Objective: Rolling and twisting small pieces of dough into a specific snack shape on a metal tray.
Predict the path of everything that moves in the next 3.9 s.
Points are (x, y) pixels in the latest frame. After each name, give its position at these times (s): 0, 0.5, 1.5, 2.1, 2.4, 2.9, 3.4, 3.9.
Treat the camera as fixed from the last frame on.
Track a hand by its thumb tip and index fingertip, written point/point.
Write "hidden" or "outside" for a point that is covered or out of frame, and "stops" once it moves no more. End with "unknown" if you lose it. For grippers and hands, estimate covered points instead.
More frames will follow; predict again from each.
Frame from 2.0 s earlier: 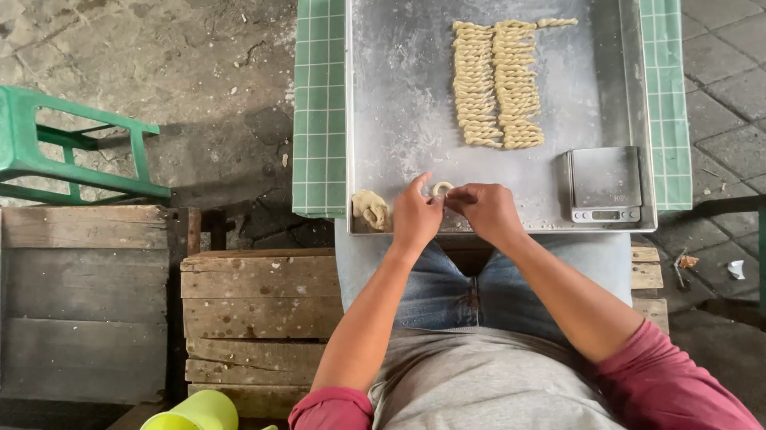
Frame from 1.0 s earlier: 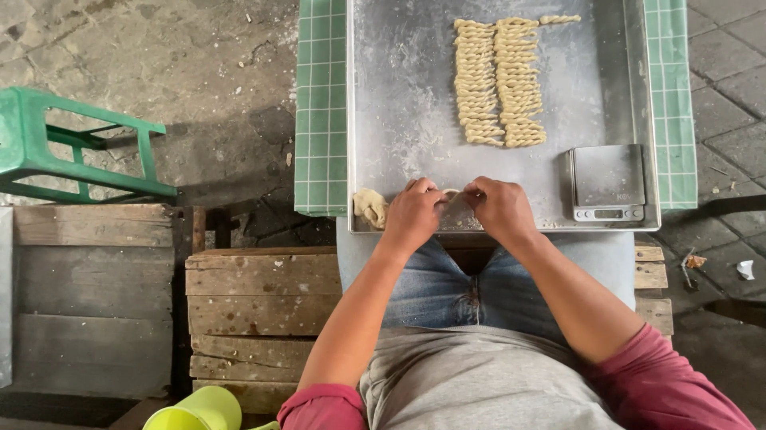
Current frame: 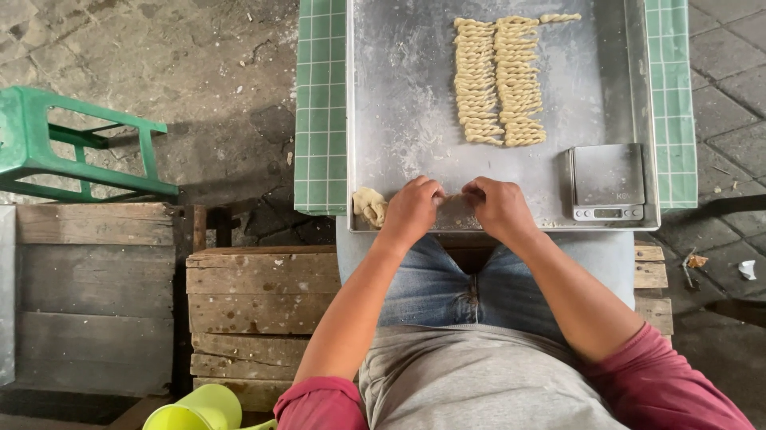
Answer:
twisted dough strand: (452, 196) (451, 198) (451, 195) (452, 193) (452, 192) (451, 195) (529, 95) (566, 21)
left hand: (438, 202)/(439, 201) (439, 207)/(437, 202) (434, 202)/(436, 201) (439, 201)/(437, 201) (437, 195)/(435, 196) (434, 201)/(434, 199) (509, 100)/(504, 105) (547, 25)/(543, 28)
right hand: (471, 196)/(466, 192) (471, 196)/(469, 198) (470, 194)/(468, 193) (468, 193)/(468, 190) (468, 193)/(467, 189) (467, 197)/(468, 195) (549, 97)/(549, 95) (579, 24)/(582, 23)

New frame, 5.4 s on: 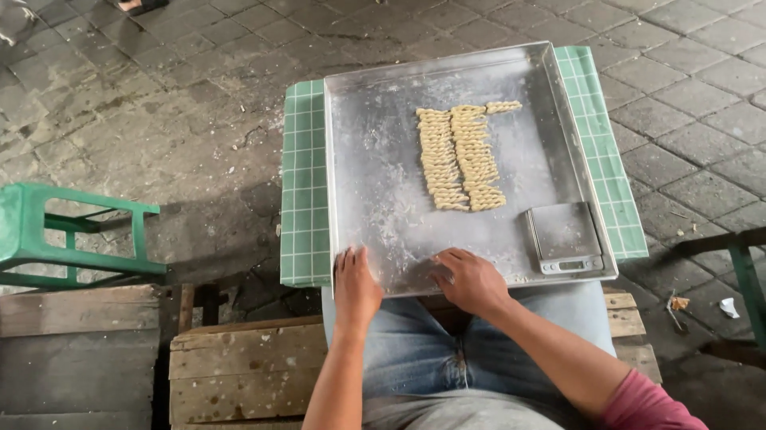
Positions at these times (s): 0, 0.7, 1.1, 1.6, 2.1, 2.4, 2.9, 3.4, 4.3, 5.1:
large dough lump: hidden (367, 265) (429, 250) (413, 253) (420, 246) (421, 246) (416, 245) (429, 245) (371, 253) (375, 264)
left hand: (381, 283)/(365, 252) (360, 259)/(369, 237) (447, 244)/(436, 230) (420, 234)/(419, 248) (435, 230)/(428, 242) (452, 242)/(434, 244) (436, 246)/(419, 237) (452, 246)/(432, 238) (376, 249)/(374, 231) (443, 257)/(439, 242)
right hand: (436, 277)/(436, 261) (428, 280)/(431, 253) (439, 269)/(442, 244) (435, 273)/(443, 241) (441, 266)/(444, 250) (448, 256)/(460, 241) (439, 263)/(443, 247) (447, 252)/(450, 245) (458, 244)/(457, 238) (453, 250)/(453, 232)

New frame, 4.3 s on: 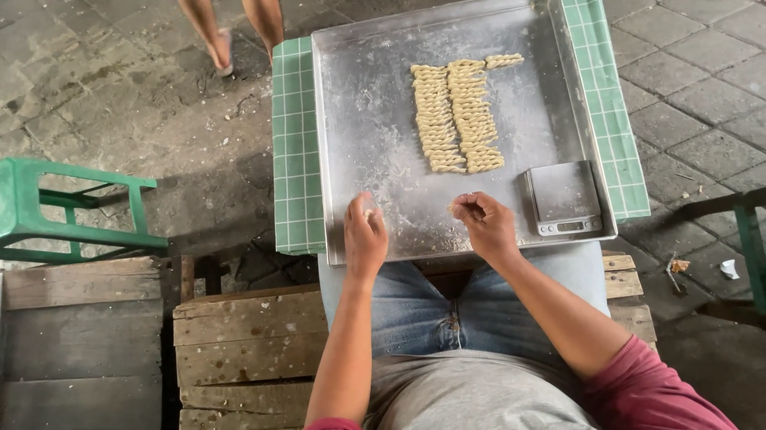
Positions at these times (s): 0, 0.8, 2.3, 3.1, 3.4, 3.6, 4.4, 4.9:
small dough piece: (457, 209) (455, 208) (450, 211) (449, 215) (453, 214) (453, 215) (564, 199) (562, 195)
left hand: (373, 215)/(372, 197) (442, 222)/(439, 207) (441, 217)/(443, 208) (441, 218)/(445, 209) (438, 218)/(443, 207) (440, 221)/(447, 211) (440, 221)/(445, 205) (440, 221)/(444, 204)
right hand: (457, 208)/(457, 203) (453, 215)/(453, 197) (454, 207)/(448, 209) (449, 218)/(448, 210) (449, 219)/(450, 208) (450, 216)/(451, 209) (570, 195)/(567, 195) (622, 195)/(609, 182)

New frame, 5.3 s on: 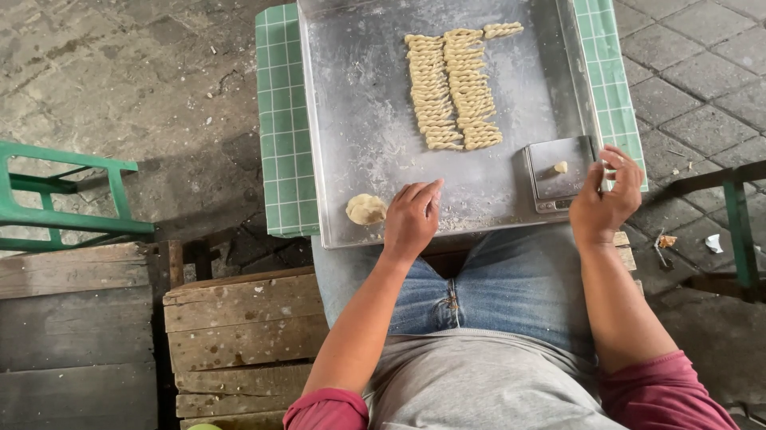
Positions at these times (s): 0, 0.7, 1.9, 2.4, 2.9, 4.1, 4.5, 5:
small dough piece: (560, 167) (559, 171) (457, 199) (455, 195) (457, 203) (449, 204) stops
left hand: (435, 197)/(440, 179) (441, 196)/(445, 183) (439, 201)/(454, 193) (450, 206)/(454, 195) (437, 207)/(461, 193) (447, 202)/(449, 192) (450, 206)/(451, 191) (447, 201)/(445, 202)
right hand: (600, 165)/(598, 153) (556, 172)/(560, 169) (451, 201)/(445, 194) (454, 191)/(446, 206) (454, 204)/(445, 198) (452, 195)/(441, 198) (454, 196)/(451, 204) (441, 205)/(444, 205)

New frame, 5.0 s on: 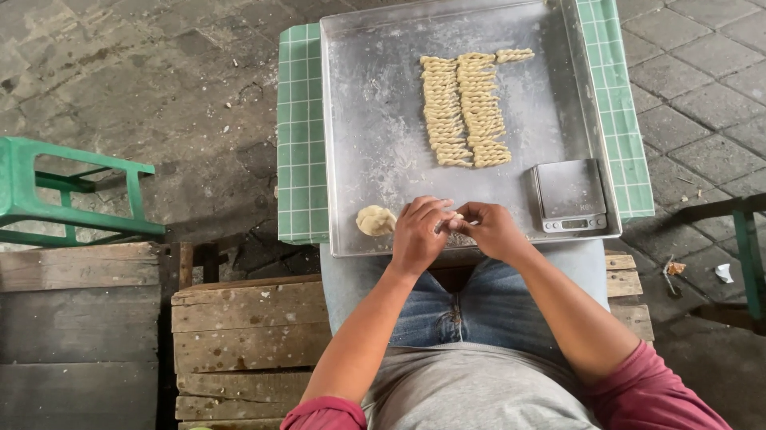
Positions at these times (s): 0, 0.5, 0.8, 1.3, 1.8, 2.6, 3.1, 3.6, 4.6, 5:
left hand: (454, 215)/(452, 216) (452, 216)/(458, 213) (455, 220)/(465, 206) (461, 221)/(458, 210) (459, 217)/(454, 217) (401, 164)/(392, 155) (332, 112)/(310, 98) (326, 116)/(317, 101) stops
right hand: (448, 219)/(451, 219) (461, 210)/(451, 218) (459, 212)/(462, 222) (454, 217)/(454, 219) (459, 208)/(451, 214) (459, 204)/(452, 203) (379, 184)/(375, 146) (354, 143)/(356, 111) (367, 169)/(368, 136) (383, 185)/(374, 153)

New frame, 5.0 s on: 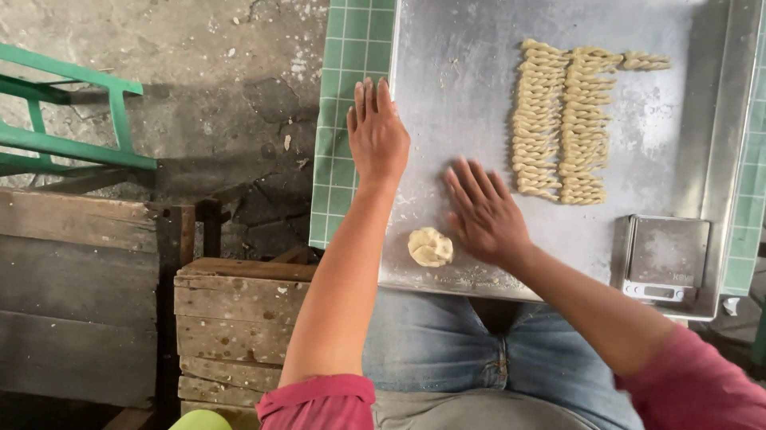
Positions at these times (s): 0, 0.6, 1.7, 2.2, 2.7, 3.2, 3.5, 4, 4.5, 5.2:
left hand: (389, 106)/(382, 84) (390, 106)/(382, 83) (394, 106)/(383, 82) (391, 107)/(382, 83) (391, 108)/(382, 83) (391, 107)/(381, 85) (390, 109)/(381, 84) (392, 107)/(381, 83) (396, 106)/(384, 83) (470, 218)/(467, 179)
right hand: (450, 213)/(447, 172) (438, 197)/(437, 156) (422, 101)/(422, 68) (419, 172)/(435, 117) (430, 189)/(437, 140) (429, 194)/(434, 146) (418, 166)/(428, 118) (412, 148)/(421, 97) (417, 128)/(418, 89) (480, 214)/(474, 170)

